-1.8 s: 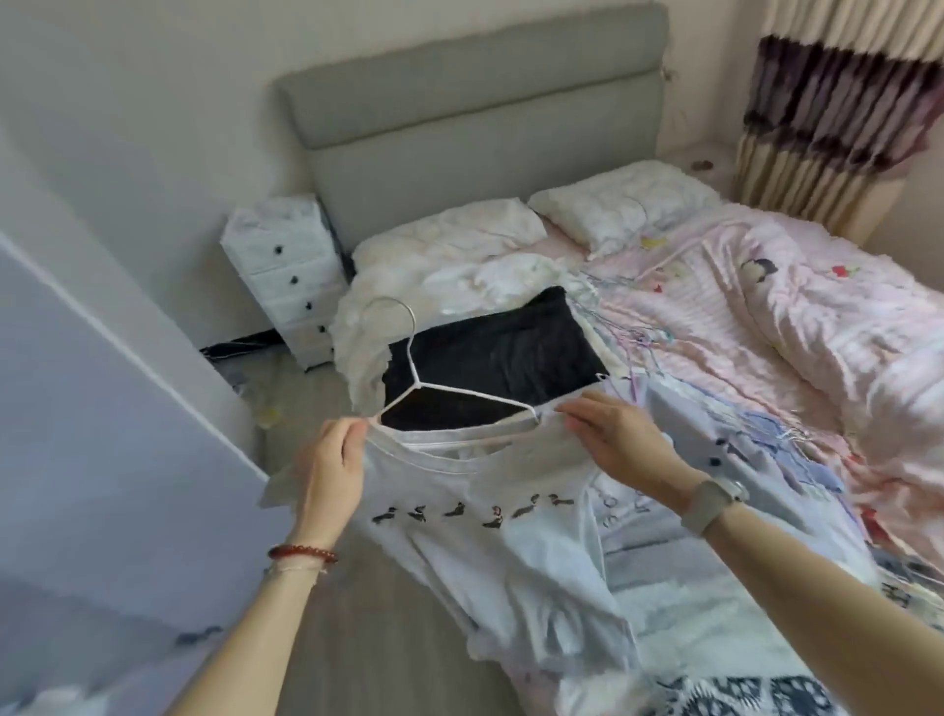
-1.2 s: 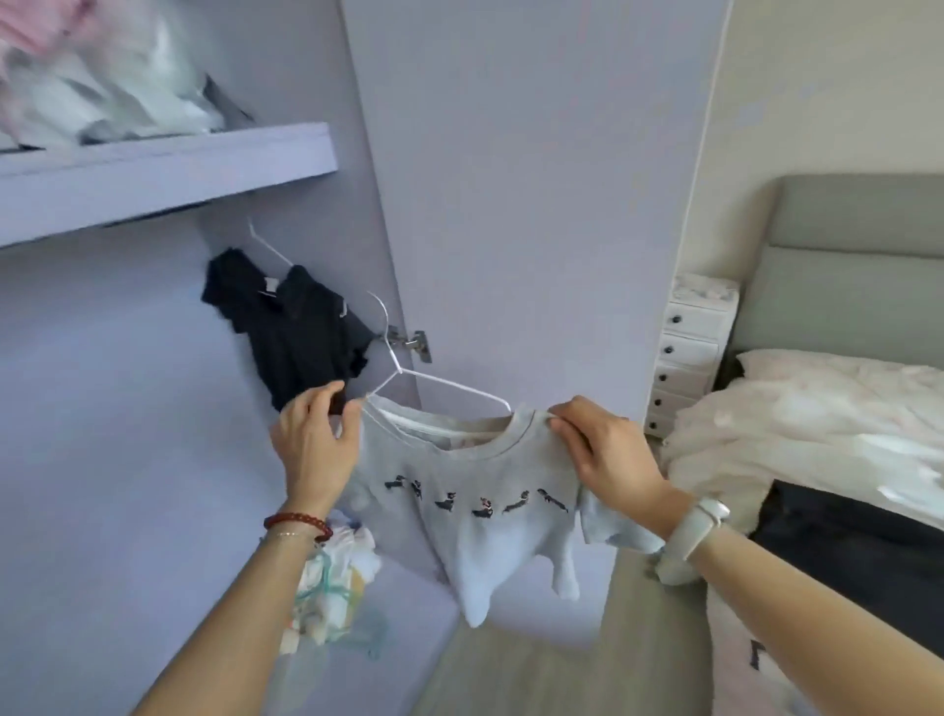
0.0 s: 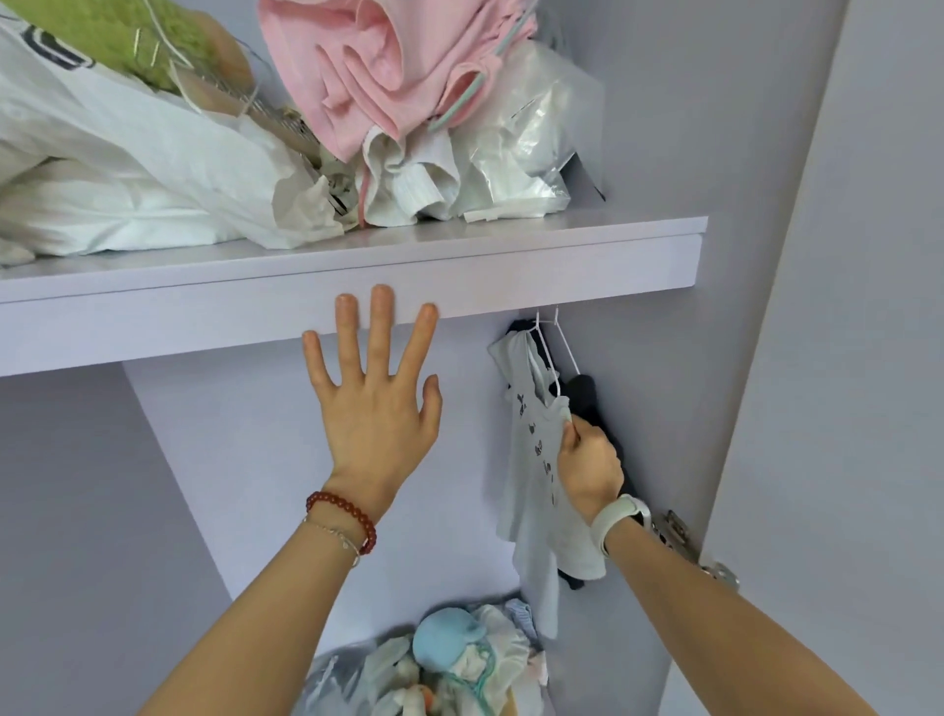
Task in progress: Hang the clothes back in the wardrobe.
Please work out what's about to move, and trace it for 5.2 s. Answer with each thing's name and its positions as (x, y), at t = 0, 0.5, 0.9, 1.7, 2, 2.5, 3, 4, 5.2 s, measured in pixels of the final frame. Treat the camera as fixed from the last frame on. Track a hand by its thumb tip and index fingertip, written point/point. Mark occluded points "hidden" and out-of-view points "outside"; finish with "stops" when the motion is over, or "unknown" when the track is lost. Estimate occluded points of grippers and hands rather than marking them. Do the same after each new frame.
left hand: (423, 367)/(420, 297) (530, 517)/(532, 449) outside unknown
right hand: (573, 421)/(565, 427) (649, 573)/(660, 524) outside unknown

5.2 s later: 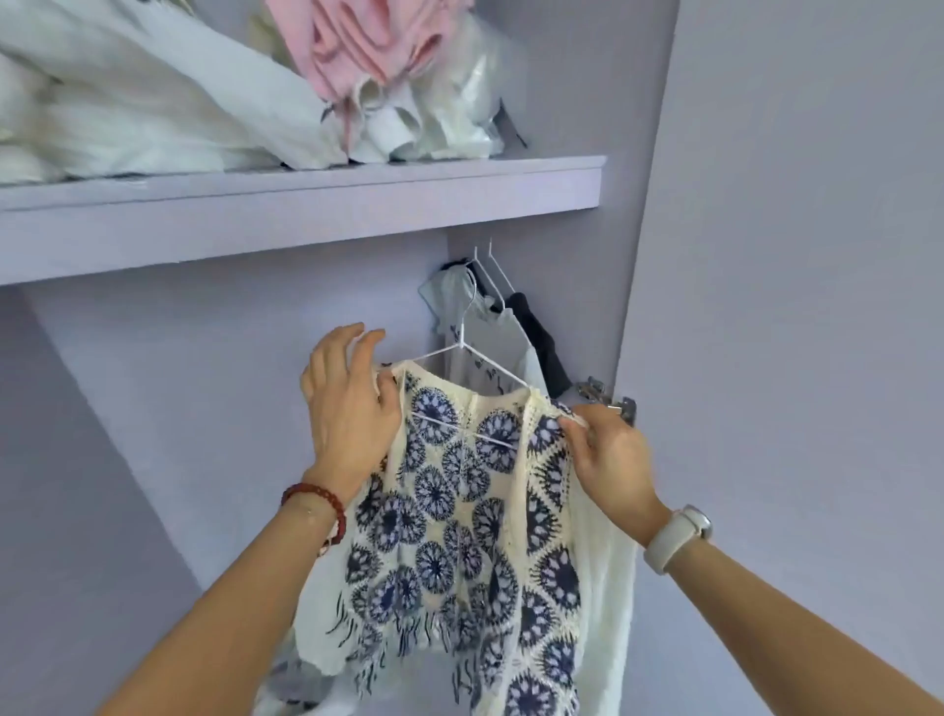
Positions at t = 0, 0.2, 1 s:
blue and cream crochet cardigan: (465, 524) (458, 468) (469, 382)
left hand: (376, 372)/(375, 333) (408, 303)/(409, 259) (408, 276)/(410, 213)
right hand: (563, 412)/(570, 418) (532, 361)/(534, 369) (489, 314)/(490, 317)

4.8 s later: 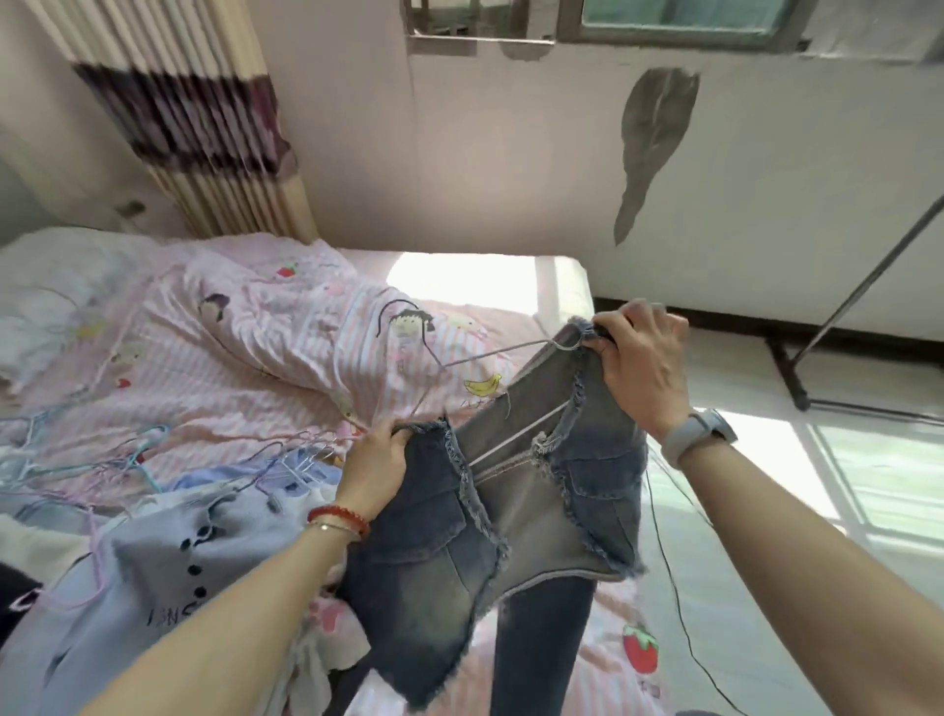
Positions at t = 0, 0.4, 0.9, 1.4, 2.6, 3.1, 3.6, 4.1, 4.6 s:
frayed denim jacket: (501, 509) (453, 408) outside hidden hidden hidden hidden hidden hidden
left hand: (401, 428)/(404, 423) (273, 217)/(278, 203) unknown
right hand: (591, 330)/(598, 325) (656, 114)/(663, 96) outside unknown

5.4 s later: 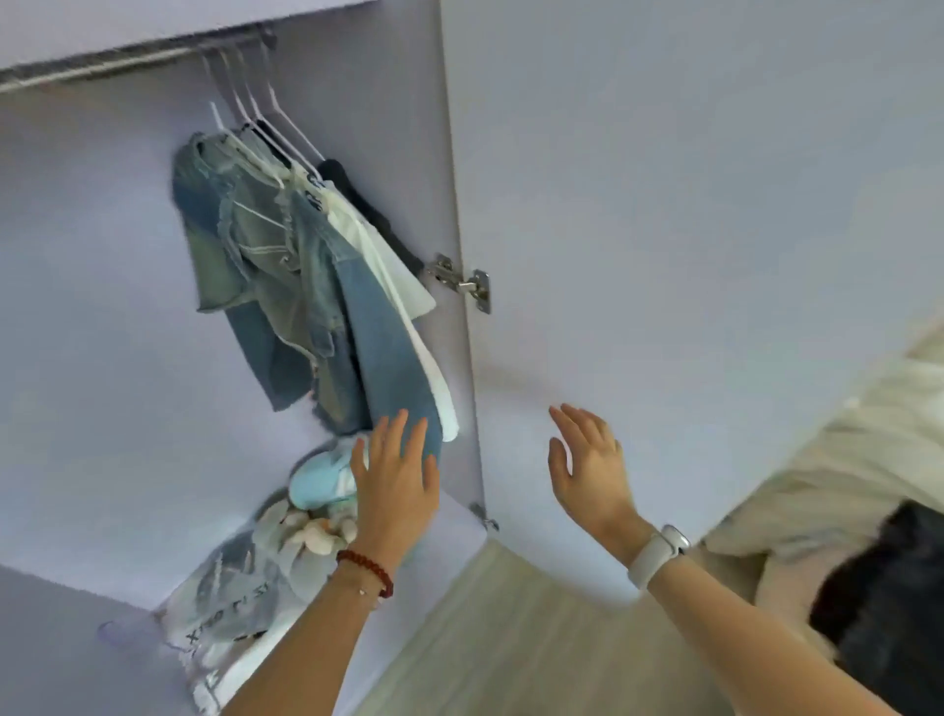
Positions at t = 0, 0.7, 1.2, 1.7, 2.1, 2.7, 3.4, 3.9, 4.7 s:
lavender collared sweater with lettering: hidden outside outside outside outside outside outside (340, 595) (282, 276)
left hand: (429, 459)/(424, 436) outside outside outside unknown
right hand: (552, 438)/(548, 419) outside unknown

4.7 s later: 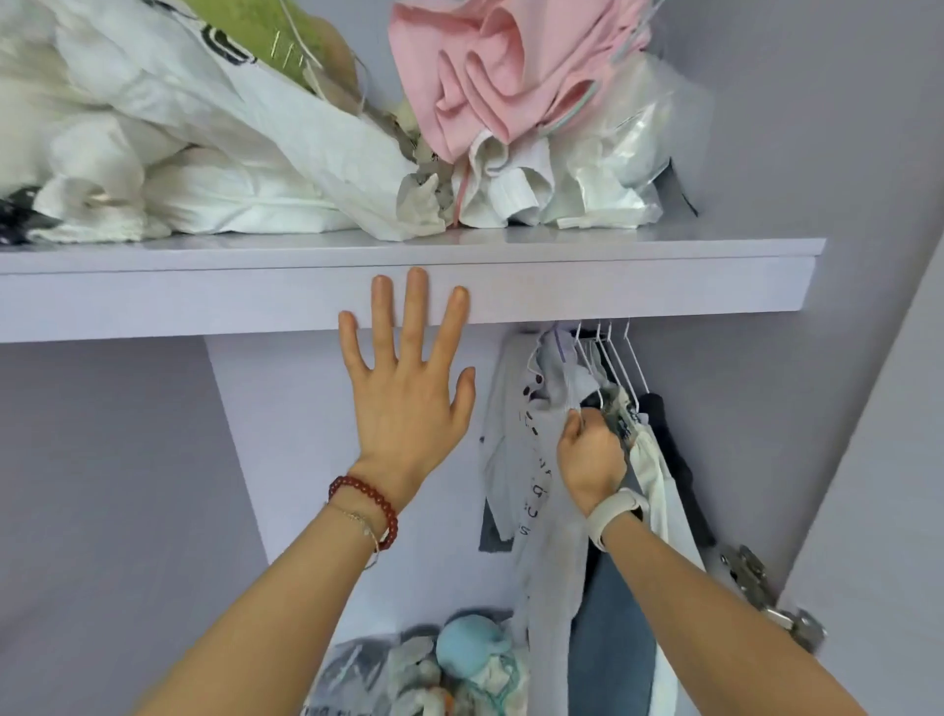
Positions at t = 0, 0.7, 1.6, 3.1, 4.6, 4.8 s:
lavender collared sweater with lettering: (543, 472) (543, 501) stops
left hand: (462, 358)/(451, 282) (486, 477)/(480, 411) unknown
right hand: (579, 410)/(580, 422) (608, 503)/(613, 471) unknown

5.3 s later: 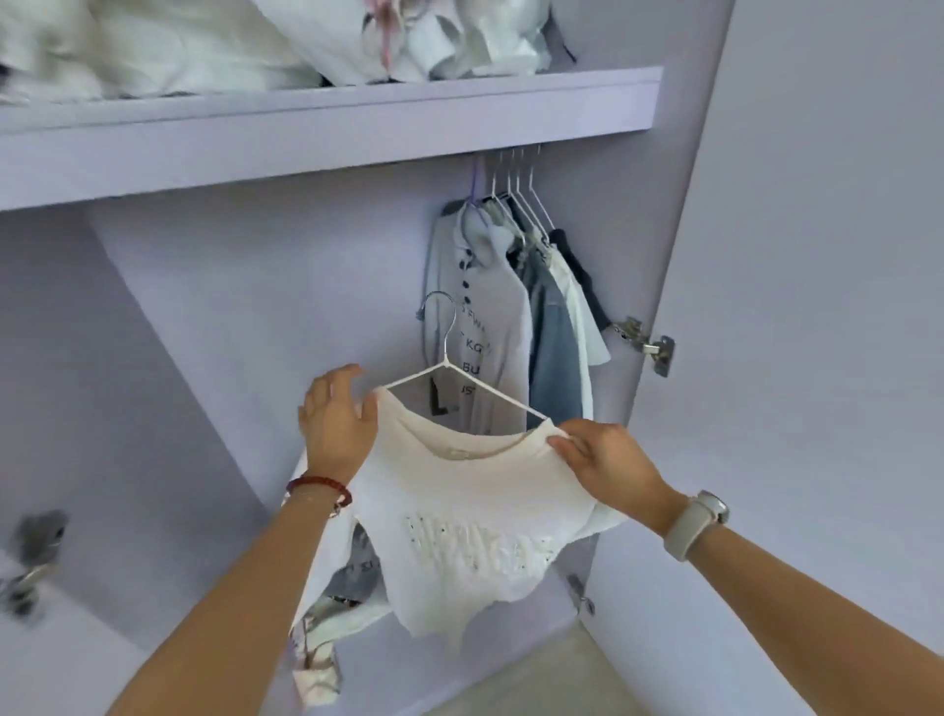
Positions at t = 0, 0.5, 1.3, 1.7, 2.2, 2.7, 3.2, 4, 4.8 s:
white embellished long-sleeve top: (465, 524) (464, 364) (459, 308) (451, 314) (451, 314) hidden hidden hidden hidden
left hand: (367, 391)/(356, 371) (385, 215)/(383, 138) (393, 219)/(372, 142) (475, 383)/(466, 345) outside/(780, 703) outside unknown
right hand: (548, 429)/(556, 435) (493, 265)/(493, 283) (475, 277)/(471, 248) (576, 383)/(575, 362) outside unknown

